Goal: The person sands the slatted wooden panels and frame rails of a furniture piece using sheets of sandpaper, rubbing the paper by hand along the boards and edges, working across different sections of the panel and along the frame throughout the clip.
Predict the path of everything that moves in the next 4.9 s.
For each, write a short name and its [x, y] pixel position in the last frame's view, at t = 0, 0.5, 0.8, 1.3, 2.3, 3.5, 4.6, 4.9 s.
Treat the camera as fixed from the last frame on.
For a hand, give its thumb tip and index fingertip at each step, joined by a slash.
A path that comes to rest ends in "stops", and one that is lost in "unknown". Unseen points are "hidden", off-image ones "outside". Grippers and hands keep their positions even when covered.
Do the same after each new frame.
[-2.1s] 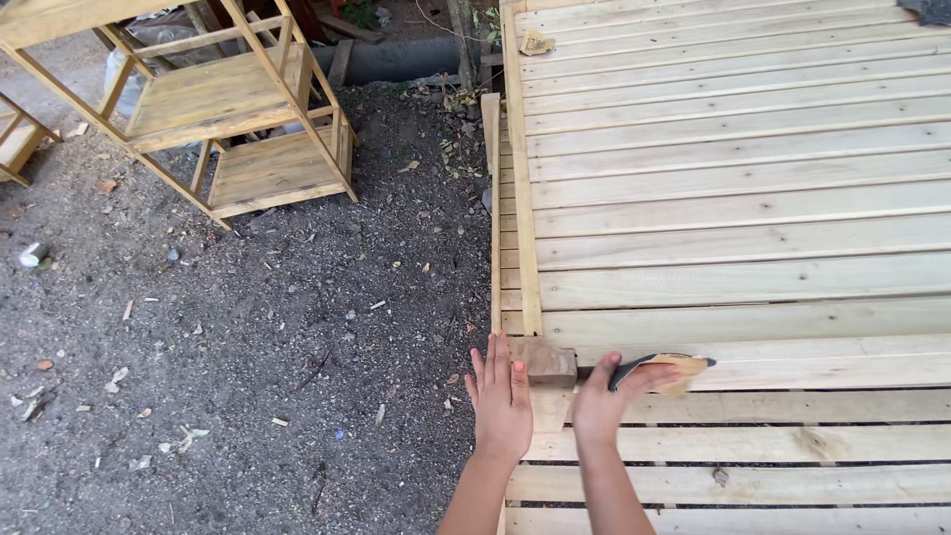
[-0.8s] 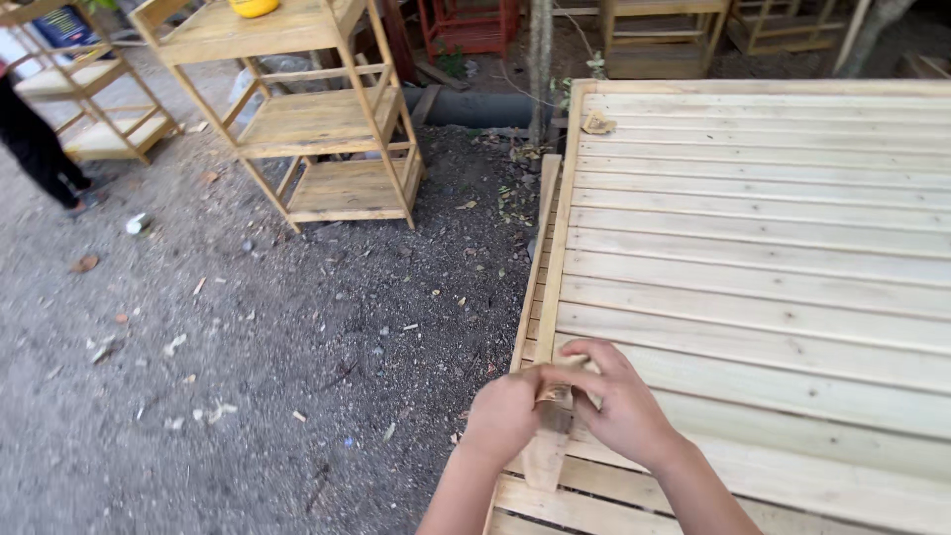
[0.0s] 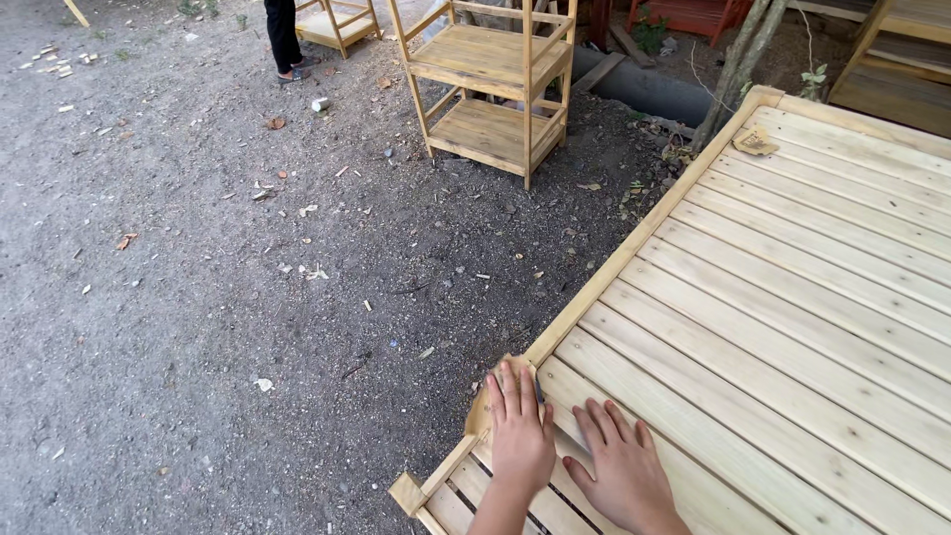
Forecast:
large tan-backed sandpaper sheet: [502, 394] [491, 371] [511, 386] [513, 378] [515, 388] [509, 370] [513, 399] [524, 417]
left hand: [542, 386]/[515, 350] [534, 380]/[516, 348] [528, 397]/[510, 360] [561, 385]/[532, 352] [565, 383]/[532, 343] [556, 376]/[524, 341] [561, 399]/[530, 362] [573, 416]/[540, 373]
right hand: [567, 461]/[580, 407] [569, 473]/[583, 415] [573, 474]/[585, 418] [575, 473]/[584, 416] [575, 476]/[587, 420] [562, 445]/[577, 407] [558, 447]/[565, 402] [567, 431]/[569, 397]

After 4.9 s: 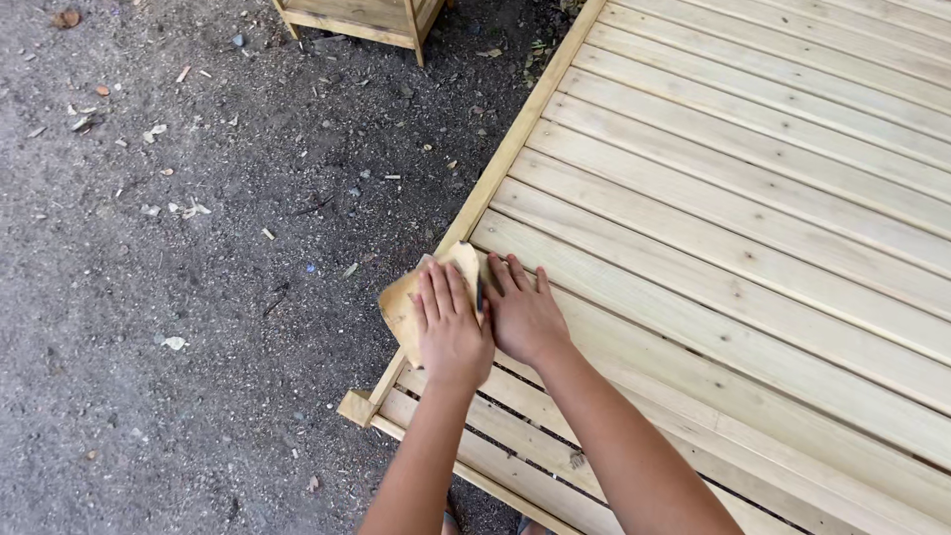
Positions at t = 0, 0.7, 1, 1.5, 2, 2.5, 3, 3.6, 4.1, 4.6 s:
large tan-backed sandpaper sheet: [429, 300] [403, 266] [427, 292] [405, 266] [405, 256] [391, 283] [420, 280] [408, 262] [434, 301] [416, 277]
left hand: [479, 288]/[439, 252] [456, 260]/[415, 235] [474, 288]/[434, 254] [436, 254]/[413, 255] [399, 268]/[406, 273] [395, 275]/[406, 277] [434, 267]/[378, 268] [453, 264]/[414, 238] [480, 296]/[442, 252] [466, 280]/[428, 252]
right hand: [477, 304]/[476, 271] [476, 331]/[489, 299] [481, 328]/[488, 302] [474, 328]/[487, 299] [474, 325]/[486, 298] [459, 321]/[471, 292] [472, 312]/[469, 278] [493, 314]/[479, 284] [491, 326]/[487, 292] [491, 327]/[485, 290]

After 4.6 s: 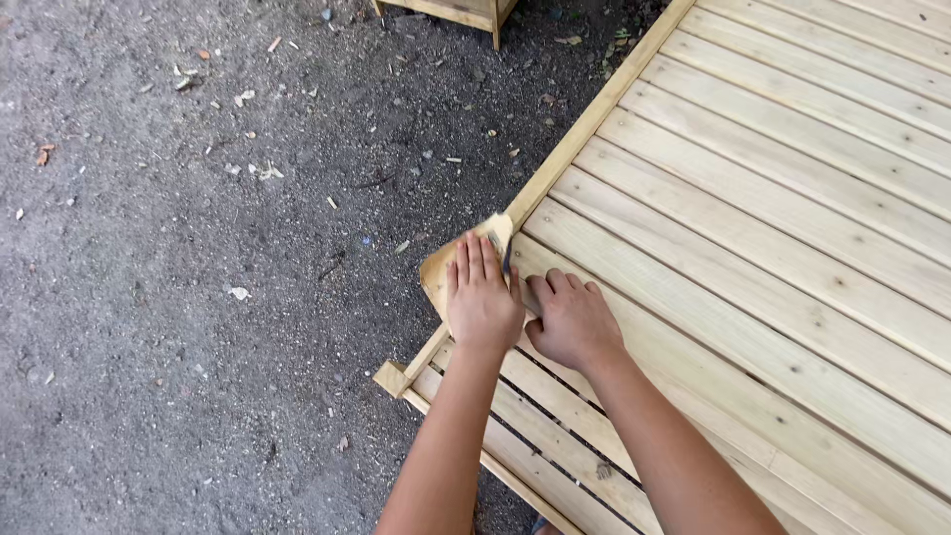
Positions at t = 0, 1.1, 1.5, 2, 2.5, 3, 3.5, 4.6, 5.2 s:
large tan-backed sandpaper sheet: [467, 265] [461, 260] [461, 260] [468, 252] [469, 274] [470, 292] [463, 276] [488, 308] [443, 231]
left hand: [516, 274]/[481, 241] [498, 286]/[479, 239] [514, 272]/[478, 233] [522, 268]/[483, 231] [517, 283]/[482, 242] [520, 286]/[486, 245] [513, 280]/[477, 244] [529, 314]/[499, 264] [464, 232]/[477, 247]
right hand: [536, 325]/[534, 287] [532, 325]/[535, 287] [533, 328]/[536, 293] [534, 324]/[536, 290] [530, 327]/[534, 290] [529, 330]/[536, 291] [529, 328]/[536, 292] [560, 341]/[569, 304] [548, 333]/[562, 300]

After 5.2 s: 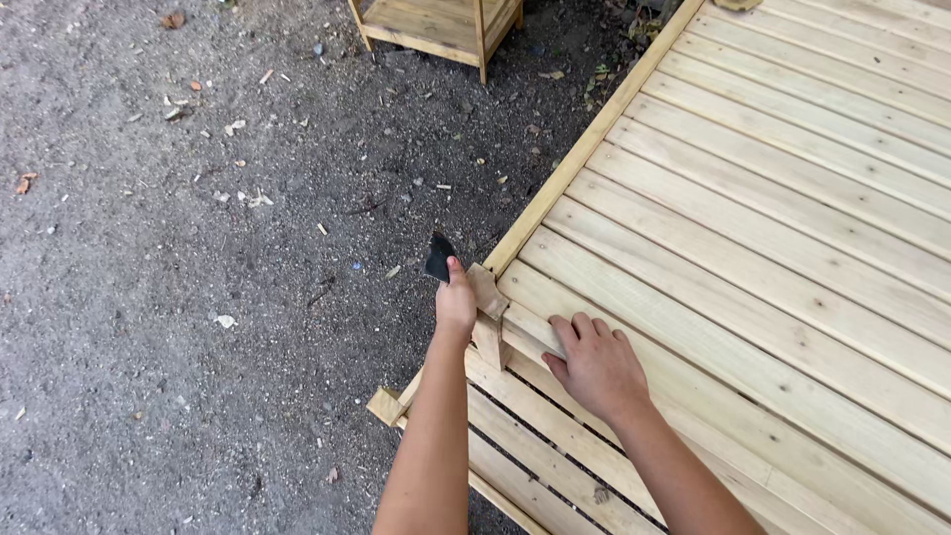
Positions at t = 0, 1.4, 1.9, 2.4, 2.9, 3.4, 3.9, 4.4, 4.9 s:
large tan-backed sandpaper sheet: [441, 259] [511, 251] [545, 211] [533, 267] [565, 252] [545, 269] [532, 269] [545, 232] [568, 209]
left hand: [462, 260]/[474, 273] [546, 267]/[536, 219] [574, 231]/[579, 193] [546, 313]/[559, 290] [566, 268]/[577, 240] [545, 341]/[562, 262] [535, 313]/[551, 265] [563, 279]/[565, 223] [589, 242]/[588, 210]
right hand: [546, 357]/[558, 324] [530, 344]/[547, 327] [525, 350]/[540, 328] [589, 320]/[601, 312] [549, 298]/[581, 289] [579, 269]/[602, 251] [605, 265]/[621, 245] [593, 283]/[598, 264] [596, 285]/[602, 267]

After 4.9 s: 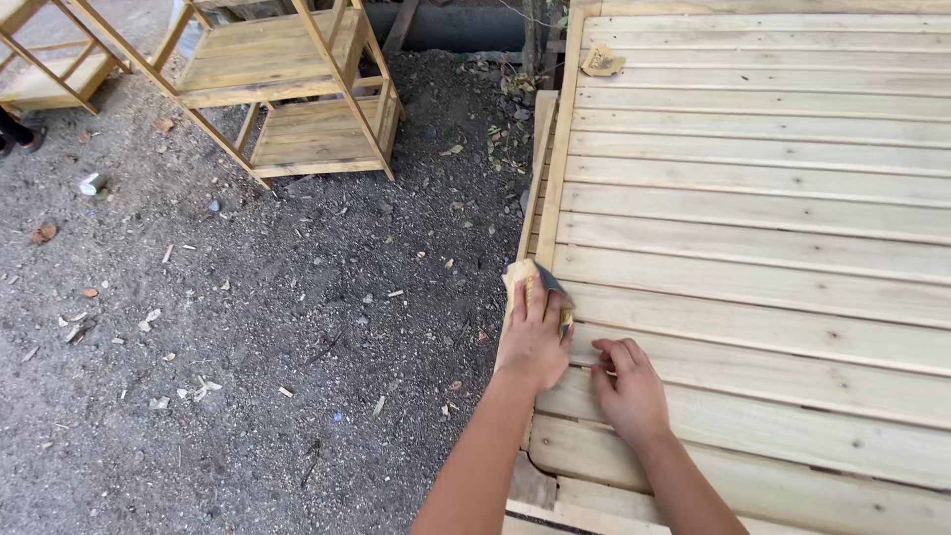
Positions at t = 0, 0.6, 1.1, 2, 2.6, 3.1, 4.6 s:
large tan-backed sandpaper sheet: [536, 300] [527, 333] [539, 293] [533, 367] [536, 358] [533, 376] [591, 376]
left hand: [572, 326]/[554, 292] [565, 362]/[545, 315] [565, 332]/[544, 279] [556, 426]/[541, 362] [560, 411]/[543, 350] [554, 435]/[538, 374] [422, 373]/[425, 340]
right hand: [598, 368]/[595, 346] [594, 362]/[591, 344] [594, 363]/[590, 344] [592, 365]/[591, 348] [592, 366]/[591, 347] [594, 367]/[592, 347] [537, 374]/[549, 324]

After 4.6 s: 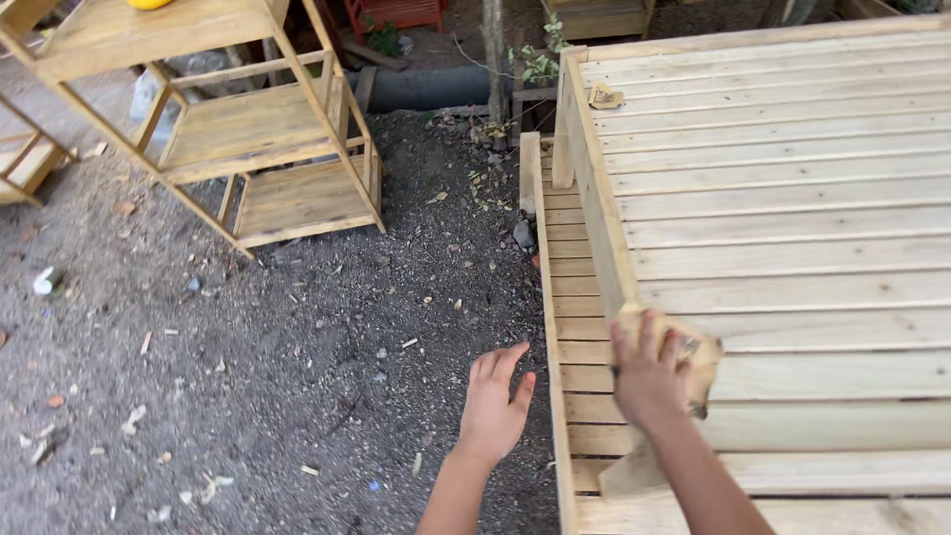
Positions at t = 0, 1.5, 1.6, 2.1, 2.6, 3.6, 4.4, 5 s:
large tan-backed sandpaper sheet: [669, 357] [642, 287] [644, 310] [624, 342] [626, 367] [611, 450] [611, 520] [599, 454]
left hand: [530, 376]/[524, 345] [616, 277]/[630, 252] [616, 282]/[633, 263] [620, 304]/[644, 292] [620, 304]/[647, 290] [622, 303]/[657, 297] [623, 295]/[658, 284] [630, 293]/[659, 280]
right hand: [617, 367]/[616, 319] [606, 290]/[631, 258] [614, 317]/[635, 279] [603, 339]/[636, 305] [593, 358]/[623, 318] [596, 430]/[657, 430] [607, 466]/[668, 485] [591, 429]/[651, 440]

